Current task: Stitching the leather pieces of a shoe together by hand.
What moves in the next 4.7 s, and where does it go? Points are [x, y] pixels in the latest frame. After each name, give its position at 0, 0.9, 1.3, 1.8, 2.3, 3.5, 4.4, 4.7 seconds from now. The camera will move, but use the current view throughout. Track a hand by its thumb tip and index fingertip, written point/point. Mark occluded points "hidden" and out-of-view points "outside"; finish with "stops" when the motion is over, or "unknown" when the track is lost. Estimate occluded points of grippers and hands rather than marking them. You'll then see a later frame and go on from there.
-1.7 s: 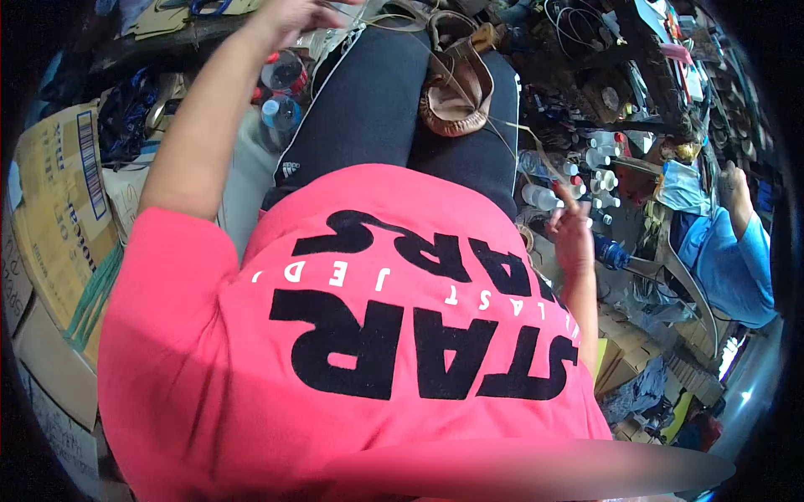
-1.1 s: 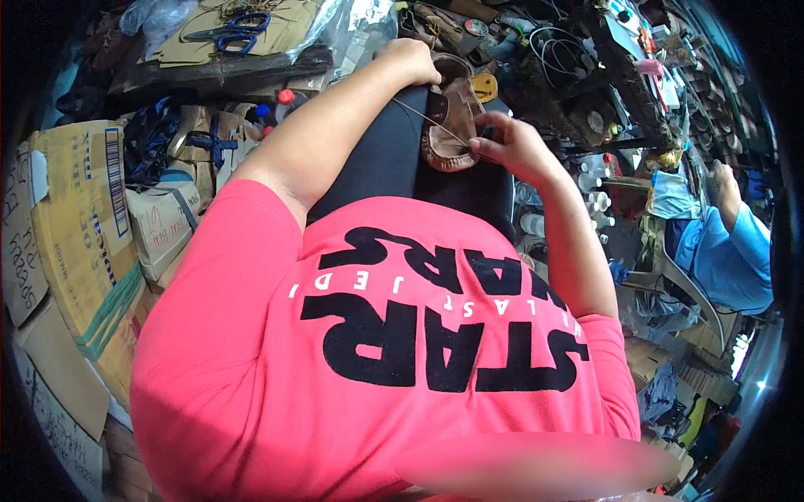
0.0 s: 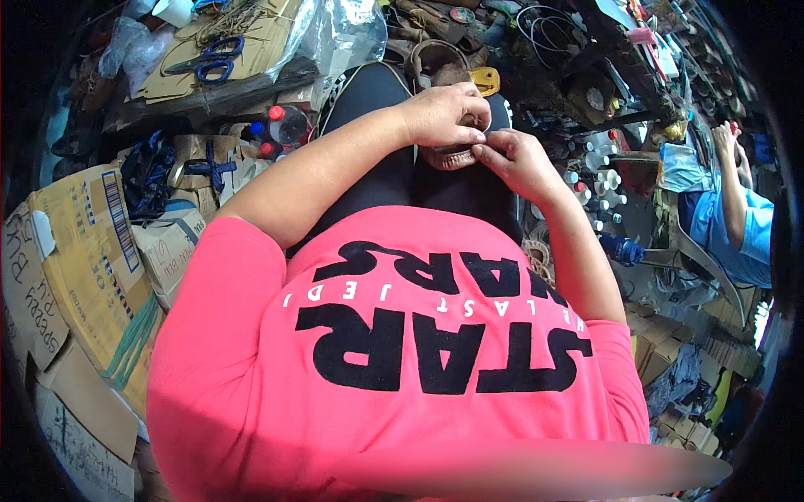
brown leather shoe: [452, 148] [449, 142] [449, 143] [449, 144] [451, 117] [460, 115] [459, 105] [466, 118]
tan stitching cord: [447, 134] [439, 137] [440, 137] [441, 136] [450, 138] [468, 144] stops
left hand: [479, 133]/[482, 121] [466, 138]/[475, 136] [467, 138]/[476, 138] [462, 144]/[477, 140] [414, 120]/[439, 114] [442, 136]/[454, 136] [459, 144]/[458, 135] [445, 137]/[445, 132]
right hand: [476, 151]/[483, 153] [503, 158]/[495, 148] [500, 153]/[491, 144] [494, 155]/[485, 145] [493, 164]/[482, 150] [497, 157]/[477, 142] [479, 147]/[477, 142] [497, 148]/[500, 146]

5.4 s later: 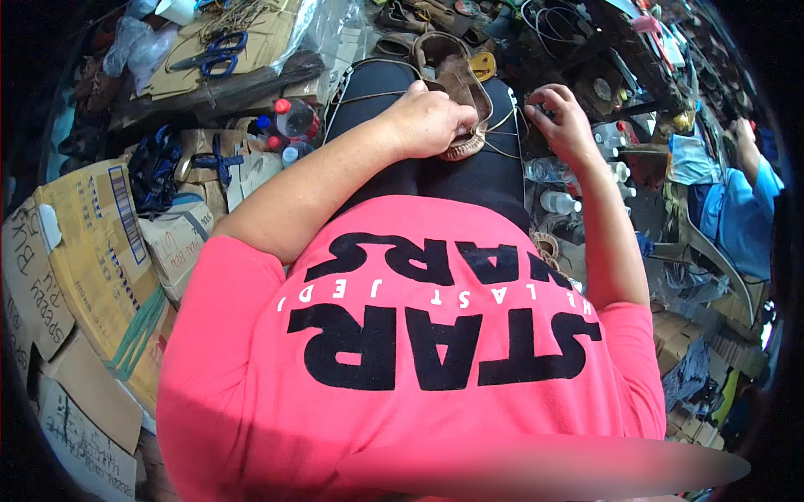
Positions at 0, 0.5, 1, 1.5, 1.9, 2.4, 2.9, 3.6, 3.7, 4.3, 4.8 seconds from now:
brown leather shoe: [462, 93] [457, 100] [457, 100] [457, 100] [453, 135] [452, 134] [448, 135] [450, 106] stops
tan stitching cord: [495, 127] [471, 129] [420, 96] [463, 124] [473, 130] [457, 134] [457, 141] [462, 131] [465, 131] [461, 133] [464, 121]
small stitching awl: [538, 110] hidden hidden hidden [508, 121] [488, 131] [484, 135] hidden hidden hidden hidden
left hand: [461, 130]/[460, 129] [408, 122]/[419, 121] [511, 191]/[500, 206] [174, 69]/[166, 64] [469, 119]/[476, 105] [466, 131]/[479, 128] [462, 128]/[471, 117] [334, 133]/[326, 141] [358, 131]/[360, 137] [424, 177]/[428, 153] [320, 31]/[309, 57]
right hand: [530, 109]/[533, 105] [518, 141]/[511, 136] [563, 95]/[543, 111] [618, 227]/[618, 225] [506, 125]/[501, 117] [495, 144]/[490, 133] [490, 143]/[484, 135] [614, 169]/[602, 155] [568, 178]/[561, 172] [537, 171]/[538, 181] [552, 188]/[559, 200]

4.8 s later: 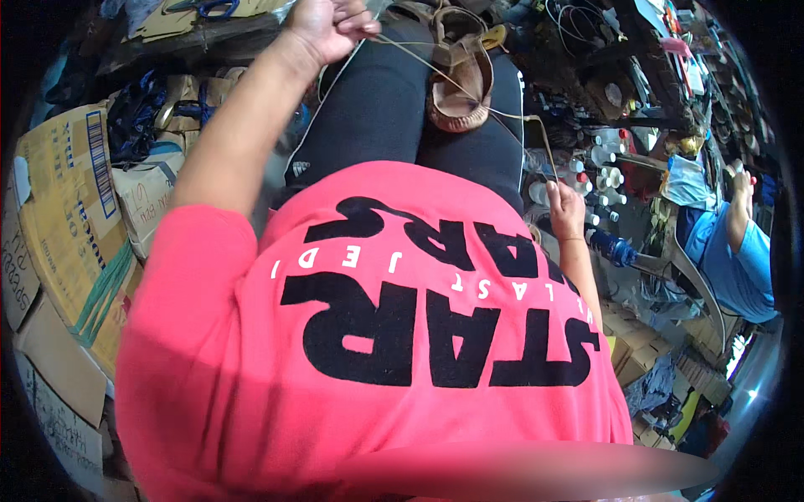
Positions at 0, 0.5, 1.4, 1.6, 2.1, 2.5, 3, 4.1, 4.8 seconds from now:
brown leather shoe: [460, 80] [462, 98] [463, 102] [461, 103] [460, 103] [461, 102] [467, 79] stops
tan stitching cord: [472, 99] [479, 103] [477, 102] [475, 100] [475, 101] [479, 106] [456, 83] [470, 102] [469, 107]
left hand: outside/[325, 6] [476, 82]/[479, 68] [488, 96]/[492, 93] [482, 96]/[489, 97] [481, 97]/[492, 96] [476, 105]/[493, 103] [402, 44]/[432, 41] [442, 94]/[456, 96] [444, 102]/[459, 99]
right hand: [547, 183]/[551, 196] [565, 130]/[565, 117] [524, 136]/[521, 128] [520, 130]/[509, 114] [516, 120]/[504, 107] [506, 122]/[498, 109] [509, 128]/[498, 112] [515, 122]/[496, 110] [507, 127]/[492, 109]

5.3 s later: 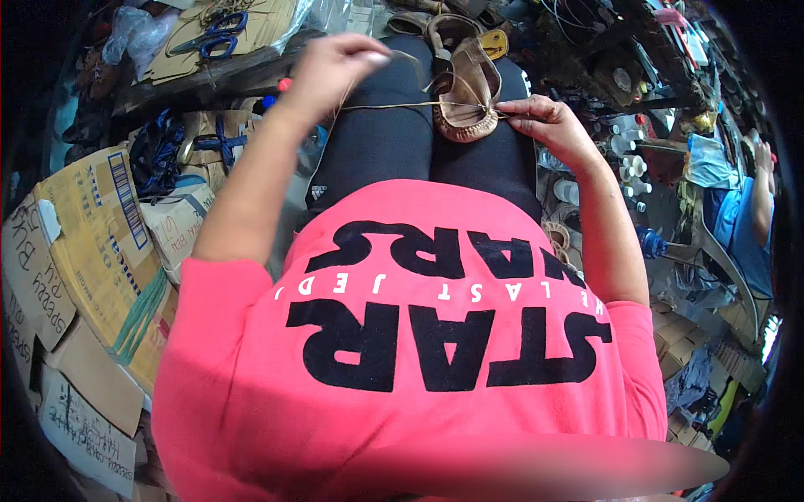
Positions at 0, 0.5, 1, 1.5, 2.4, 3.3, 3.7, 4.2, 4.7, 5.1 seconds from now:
tan stitching cord: [427, 104] [462, 104] [477, 108] [477, 108] [476, 107] [507, 107] [494, 115] [469, 103] [472, 103] [483, 104]
small stitching awl: [504, 114] [502, 113] [503, 114] [504, 114] [509, 110] [558, 91] hidden hidden hidden hidden
left hand: [382, 59]/[386, 53] [439, 109]/[443, 86] [458, 107]/[458, 100] [458, 98]/[460, 91] [450, 101]/[448, 96] [472, 109]/[472, 103] [470, 112]/[470, 110] [356, 69]/[356, 72] [241, 77]/[239, 71] [455, 92]/[469, 74]
right hand: [512, 125]/[498, 108] [511, 123]/[495, 106] [510, 123]/[496, 107] [513, 127]/[498, 109] [513, 116]/[514, 113] [545, 90]/[550, 82] [515, 118]/[514, 112] [593, 90]/[587, 94] [619, 171]/[614, 161] [551, 127]/[545, 116]

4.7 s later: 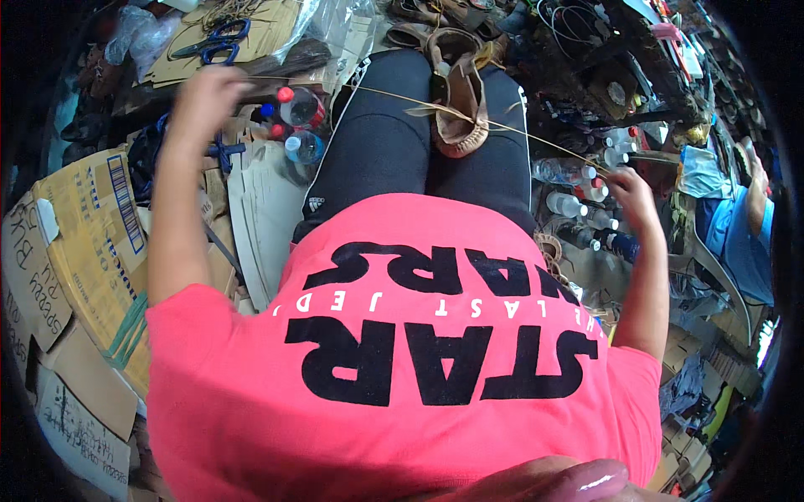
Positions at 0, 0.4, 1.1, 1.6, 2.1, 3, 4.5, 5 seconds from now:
brown leather shoe: [460, 100] [459, 112] [461, 129] [452, 123] [456, 98] [456, 98] [455, 112] [462, 112]
tan stitching cord: [467, 118] [478, 119] [468, 127] [460, 122] [463, 121] [477, 107] [463, 119] [493, 130]
small stitching awl: hidden hidden [496, 126] [487, 130] hidden hidden hidden [541, 147]
left hand: [242, 85]/[240, 79] [452, 107]/[466, 90] [472, 124]/[484, 121] [463, 121]/[475, 115] [386, 143]/[381, 131] [350, 34]/[345, 40] [484, 100]/[487, 94] [489, 105]/[484, 97]
right hand: [612, 184]/[606, 174] [544, 142]/[539, 131] [502, 135]/[498, 127] [505, 134]/[493, 130] [629, 161]/[616, 145] [608, 139]/[608, 119] [482, 119]/[500, 121] [550, 154]/[564, 179]

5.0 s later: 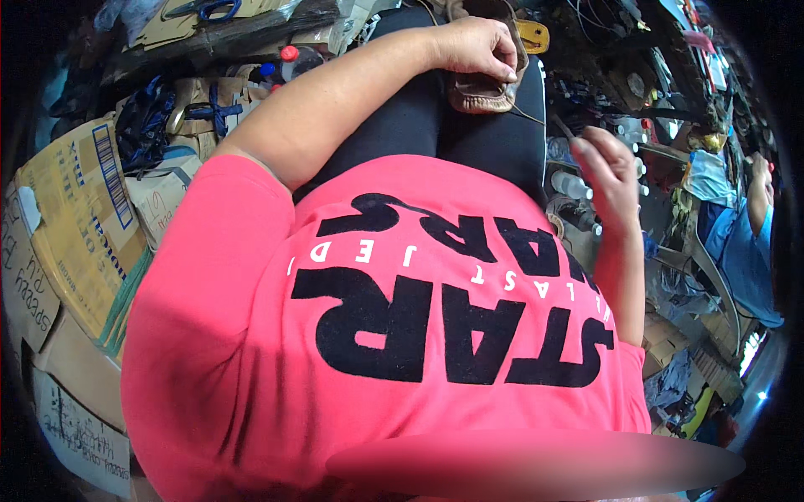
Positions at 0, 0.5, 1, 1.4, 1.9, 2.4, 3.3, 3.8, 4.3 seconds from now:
brown leather shoe: [482, 83] [484, 79] [485, 79] [482, 81] [491, 60] [495, 61] [495, 62] [502, 52] [498, 51]
tan stitching cord: [513, 105] [503, 92] [500, 89] [500, 91] [482, 82] [497, 93] [497, 94] [499, 93] [525, 107]
small stitching awl: [565, 131] [524, 109] [525, 98] [518, 96] [517, 110] [518, 99] [519, 99] [515, 91] hidden
left hand: [511, 79]/[506, 71] [504, 84]/[513, 85] [507, 86]/[517, 87] [501, 88]/[514, 84] [452, 80]/[460, 77] [471, 79]/[485, 79] [473, 85]/[478, 76] [489, 87]/[489, 81] [488, 87]/[489, 82]
right hand: [575, 140]/[585, 166] [538, 116]/[530, 101] [538, 107]/[527, 94] [521, 100]/[516, 90] [534, 124]/[513, 97] [542, 117]/[514, 92] [520, 107]/[512, 90] [507, 97]/[510, 96] [545, 128]/[549, 126]

